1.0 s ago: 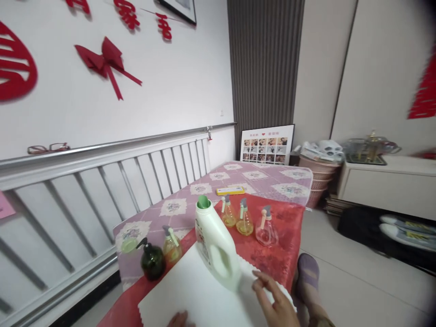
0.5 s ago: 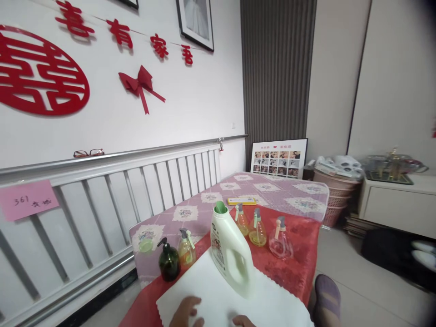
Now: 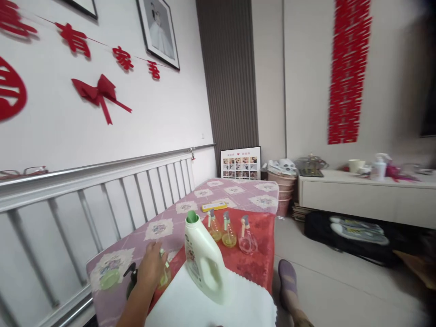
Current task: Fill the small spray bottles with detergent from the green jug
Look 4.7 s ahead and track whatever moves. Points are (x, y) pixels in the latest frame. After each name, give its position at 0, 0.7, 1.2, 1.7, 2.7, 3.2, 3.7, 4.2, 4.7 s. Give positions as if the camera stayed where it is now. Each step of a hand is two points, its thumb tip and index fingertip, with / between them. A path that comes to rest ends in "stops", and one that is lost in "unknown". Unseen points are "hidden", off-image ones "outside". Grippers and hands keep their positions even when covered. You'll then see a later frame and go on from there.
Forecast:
yellow-green spray bottle: (164, 275) (185, 307) outside outside outside outside outside stops
grey and green trigger spray head: (163, 255) (168, 282) (186, 314) (188, 311) (193, 315) (195, 315) (199, 311) stops
left hand: (163, 250)/(163, 243) (167, 284)/(168, 285) (188, 315)/(191, 305) outside/(186, 313) outside/(199, 318) unknown

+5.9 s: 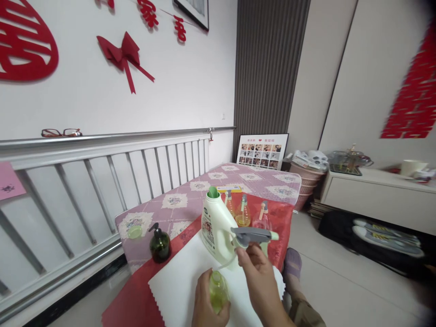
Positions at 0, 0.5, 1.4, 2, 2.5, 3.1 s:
pale green detergent jug: (219, 230) (219, 230) (219, 230) (219, 230) (220, 232) (246, 247)
yellow-green spray bottle: (217, 292) (194, 280) (180, 277) (180, 279) (179, 275) (181, 275)
grey and green trigger spray head: (251, 237) (232, 220) (184, 233) (181, 238) stops
left hand: (218, 302)/(208, 271) (197, 290)/(179, 265) (183, 284)/(168, 265) (180, 282)/(168, 265) (181, 280)/(168, 264) (184, 283)/(168, 263)
right hand: (237, 246)/(234, 242) (219, 231)/(220, 230) (179, 238)/(182, 240) (228, 240)/(229, 232) (227, 234)/(229, 231) (251, 229)/(251, 227)

